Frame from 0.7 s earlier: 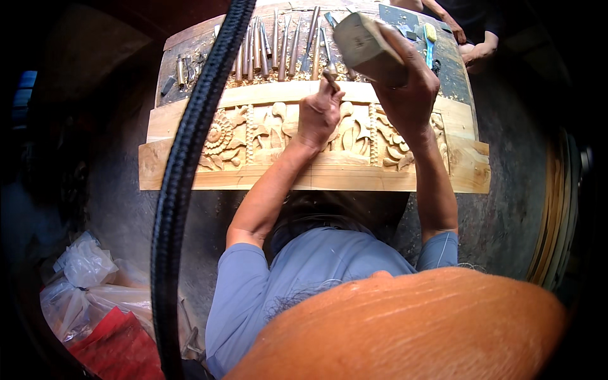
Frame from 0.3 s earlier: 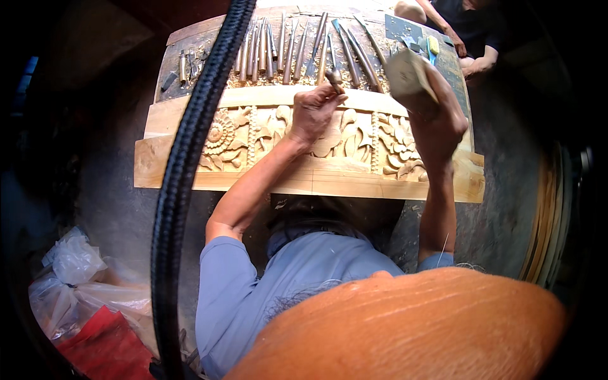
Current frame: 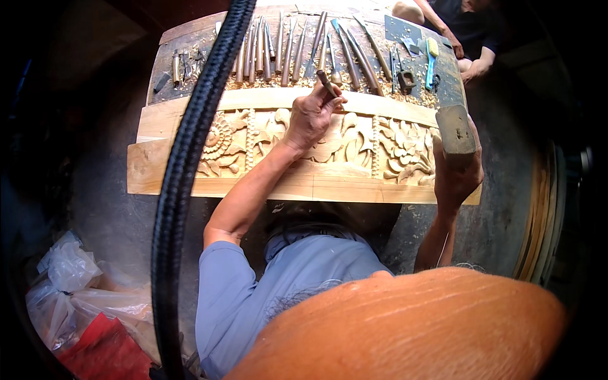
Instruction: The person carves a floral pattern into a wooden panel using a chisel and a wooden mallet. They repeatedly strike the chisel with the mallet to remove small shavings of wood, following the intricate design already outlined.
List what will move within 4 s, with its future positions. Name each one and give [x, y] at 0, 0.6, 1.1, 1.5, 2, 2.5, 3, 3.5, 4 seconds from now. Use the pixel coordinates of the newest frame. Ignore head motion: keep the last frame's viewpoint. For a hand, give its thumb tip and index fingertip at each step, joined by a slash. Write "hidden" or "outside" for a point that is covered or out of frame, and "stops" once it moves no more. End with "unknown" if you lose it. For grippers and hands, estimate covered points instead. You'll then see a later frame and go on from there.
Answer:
wooden mallet: [457, 136] [447, 140] [467, 122] [405, 94] [407, 94] [437, 150] [434, 158] stops
slim dark carving chisel: [328, 85] [336, 90] [356, 99] [347, 93] [352, 103] [191, 90] [187, 87] [169, 95] [151, 104]
left hand: [339, 97]/[340, 91] [346, 103]/[344, 95] [356, 107]/[356, 100] [349, 105]/[349, 100] [350, 105]/[351, 103] [214, 94]/[210, 87] [212, 97]/[205, 92] [225, 90]/[216, 85] [169, 113]/[169, 110]
right hand: [432, 139]/[465, 118] [425, 144]/[457, 122] [434, 117]/[466, 102] [415, 98]/[412, 67] [413, 97]/[416, 67] [424, 151]/[445, 131] [387, 272]/[391, 263] [376, 283]/[379, 274] [389, 189]/[386, 182]

